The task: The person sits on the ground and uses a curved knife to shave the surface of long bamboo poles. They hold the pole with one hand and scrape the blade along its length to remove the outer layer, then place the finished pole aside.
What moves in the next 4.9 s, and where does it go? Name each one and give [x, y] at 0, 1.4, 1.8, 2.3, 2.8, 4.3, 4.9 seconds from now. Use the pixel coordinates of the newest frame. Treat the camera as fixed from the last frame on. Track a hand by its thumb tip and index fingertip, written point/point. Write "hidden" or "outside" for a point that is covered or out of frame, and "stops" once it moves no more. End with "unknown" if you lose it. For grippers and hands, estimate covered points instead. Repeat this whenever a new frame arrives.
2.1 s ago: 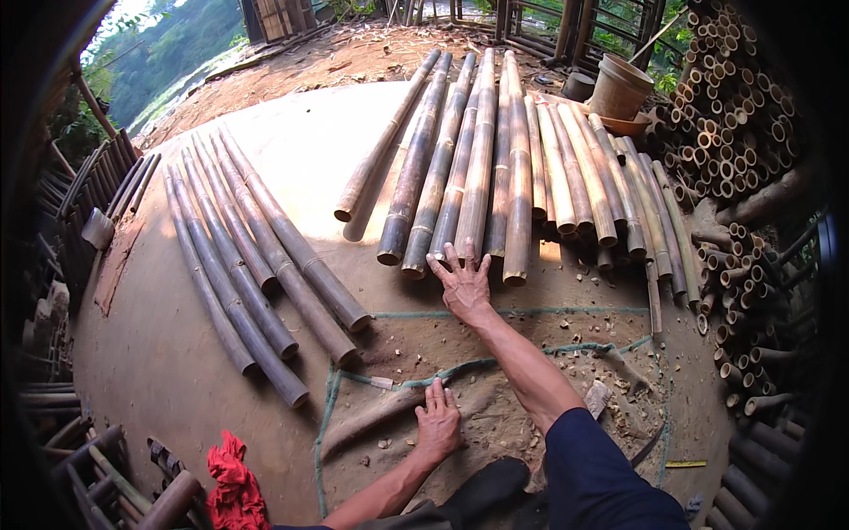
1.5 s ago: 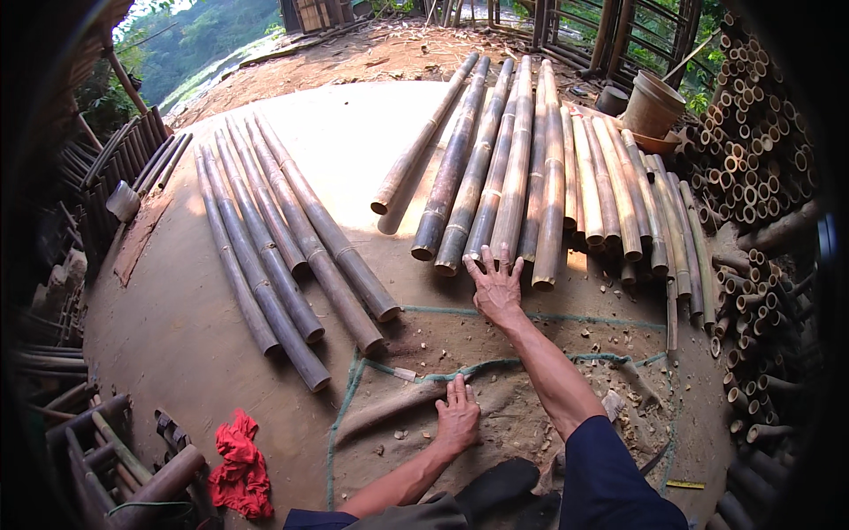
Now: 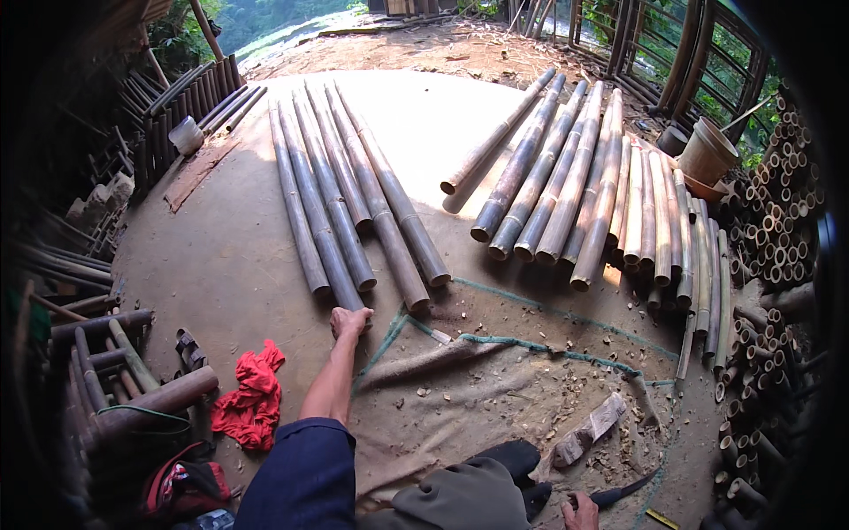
long dark bamboo pole: [314, 219] [413, 291] [436, 305] [460, 365] [435, 408] [428, 368] [421, 370]
curved knife with black handle: [624, 492] [624, 492] [624, 492] [624, 492] [624, 492] [620, 490] [584, 438]
left hand: [370, 312]/[354, 318] [487, 448]/[510, 418] [437, 370]/[447, 371] [446, 359]/[451, 361] [437, 420]/[442, 410] [446, 413]/[459, 384] [431, 405]/[443, 383]
right hand: [564, 504]/[569, 495] [546, 452]/[531, 448] [599, 484]/[595, 470] outside/[606, 529] [622, 528]/[645, 510] [607, 492]/[617, 507] [568, 478]/[579, 465]

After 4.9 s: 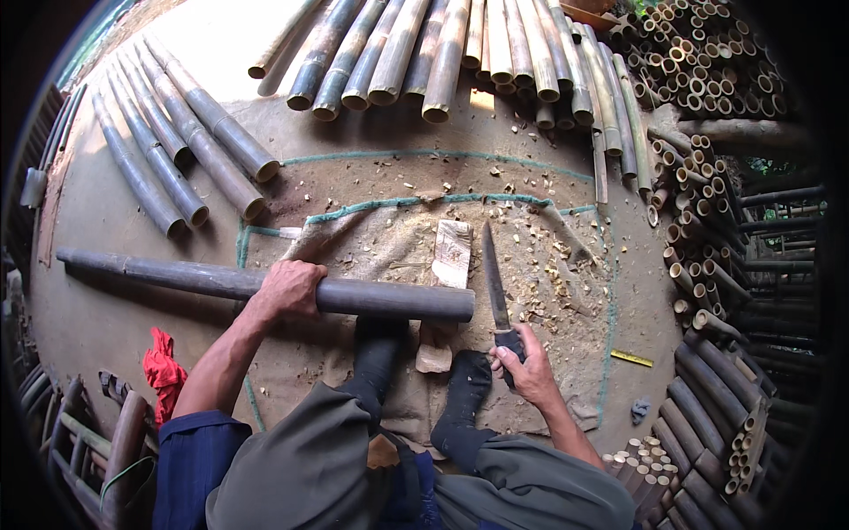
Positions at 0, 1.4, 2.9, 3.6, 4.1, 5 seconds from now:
curved knife with black handle: [497, 302] [446, 301] [473, 297] [457, 302] [483, 303] [453, 296]
left hand: [314, 315]/[316, 284] [316, 297]/[318, 284] [314, 309]/[315, 287] [318, 293]/[318, 280] [323, 303]/[321, 269] [309, 297]/[313, 281]
right hand: [501, 348]/[510, 329] [493, 331]/[516, 321] [510, 322]/[525, 311] [507, 326]/[524, 317] [510, 322]/[528, 314] [499, 328]/[520, 320]

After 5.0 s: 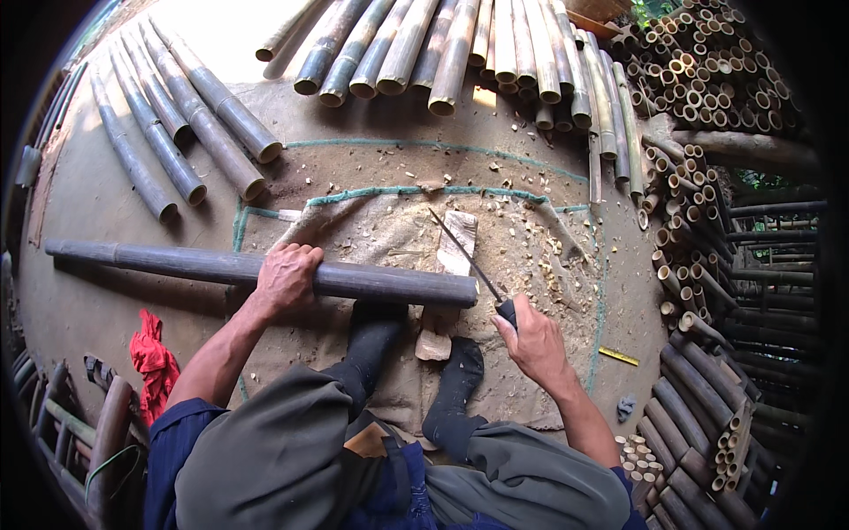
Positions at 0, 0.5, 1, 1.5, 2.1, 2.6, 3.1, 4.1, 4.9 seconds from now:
long dark bamboo pole: [259, 270] [260, 274] [268, 268] [272, 268] [269, 271] [269, 273] [275, 272] [254, 276] [284, 274]
curved knife with black handle: [476, 269] [478, 280] [479, 260] [487, 289] [470, 264] [476, 272] [479, 271] [509, 262] [653, 299]
left hand: [307, 279]/[312, 263] [310, 274]/[313, 262] [328, 279]/[334, 262] [332, 276]/[338, 260] [334, 284]/[337, 266] [334, 281]/[337, 266] [339, 289]/[341, 270] [350, 294]/[353, 259] [219, 297]/[241, 296]
right hand: [498, 317]/[518, 310] [490, 324]/[510, 315] [500, 316]/[515, 292] [496, 312]/[515, 306] [492, 312]/[512, 303] [494, 317]/[515, 303] [503, 311]/[521, 303] [509, 313]/[523, 310] [608, 310]/[614, 311]

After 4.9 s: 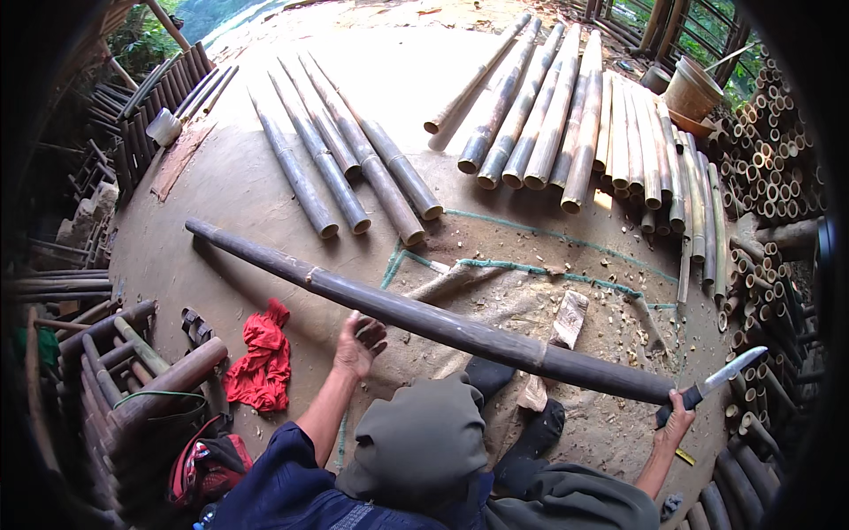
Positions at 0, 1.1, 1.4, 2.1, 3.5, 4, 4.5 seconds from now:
long dark bamboo pole: [411, 315] [266, 196] hidden [503, 354] [423, 294] stops
curved knife with black handle: [712, 383] [630, 336] [638, 367] [725, 479] [574, 346] [573, 344] [573, 325]
right hand: [673, 392]/[678, 394] [595, 356]/[598, 358] [600, 387]/[598, 389] [716, 460]/[720, 459] [582, 387]/[596, 378] [586, 381]/[600, 369] [581, 371]/[598, 363]

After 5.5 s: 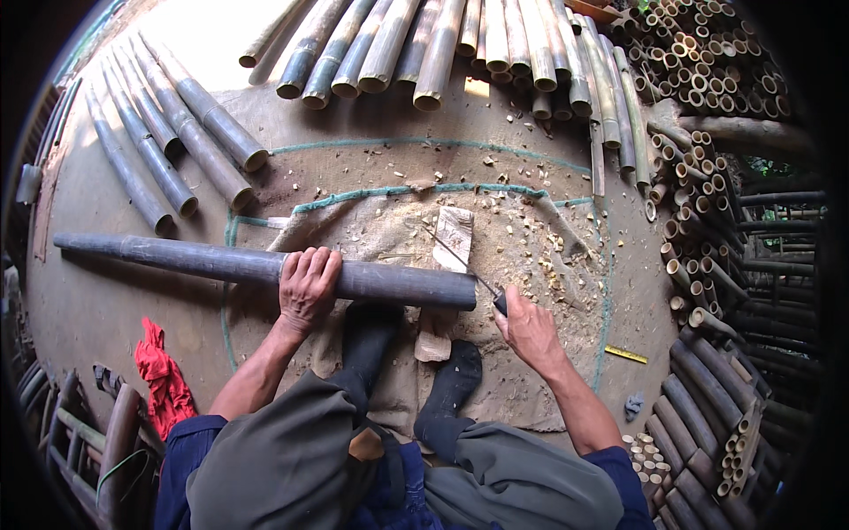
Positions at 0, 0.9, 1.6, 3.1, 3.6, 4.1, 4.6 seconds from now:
curved knife with black handle: [474, 274] [465, 259] [460, 266] [482, 274] [467, 256] [477, 282] [485, 275]
left hand: [334, 273]/[336, 252] [322, 284]/[319, 263] [326, 294]/[329, 257] [317, 285]/[314, 259] [306, 291]/[308, 270] [310, 282]/[310, 268] [314, 284]/[313, 254]

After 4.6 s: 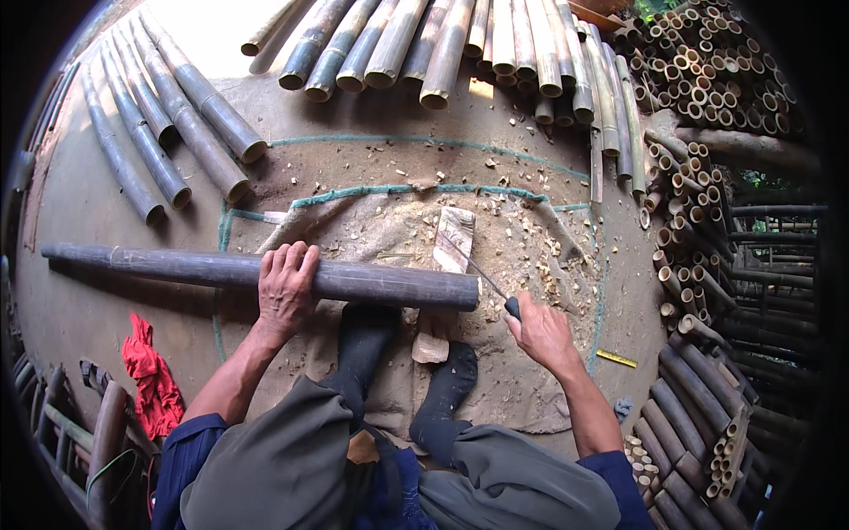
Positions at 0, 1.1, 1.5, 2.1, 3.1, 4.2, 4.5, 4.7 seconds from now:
long dark bamboo pole: [259, 272] [259, 274] [261, 275] [265, 279] [426, 284] [414, 284] stops
curved knife with black handle: [484, 277] [477, 281] [478, 277] [522, 272] [581, 221] [531, 284] [511, 287] [509, 289]
left hand: [310, 282]/[310, 251] [312, 277]/[313, 263] [314, 275]/[313, 258] [236, 305]/[239, 250] [452, 302]/[456, 254] [404, 300]/[400, 275] [405, 305]/[399, 275] [400, 307]/[397, 273]
right hand: [505, 312]/[521, 303] [498, 326]/[517, 316] [502, 323]/[520, 316] [529, 342]/[505, 337] [556, 358]/[542, 322] [527, 318]/[536, 325] [530, 316]/[533, 325] [525, 321]/[530, 328]

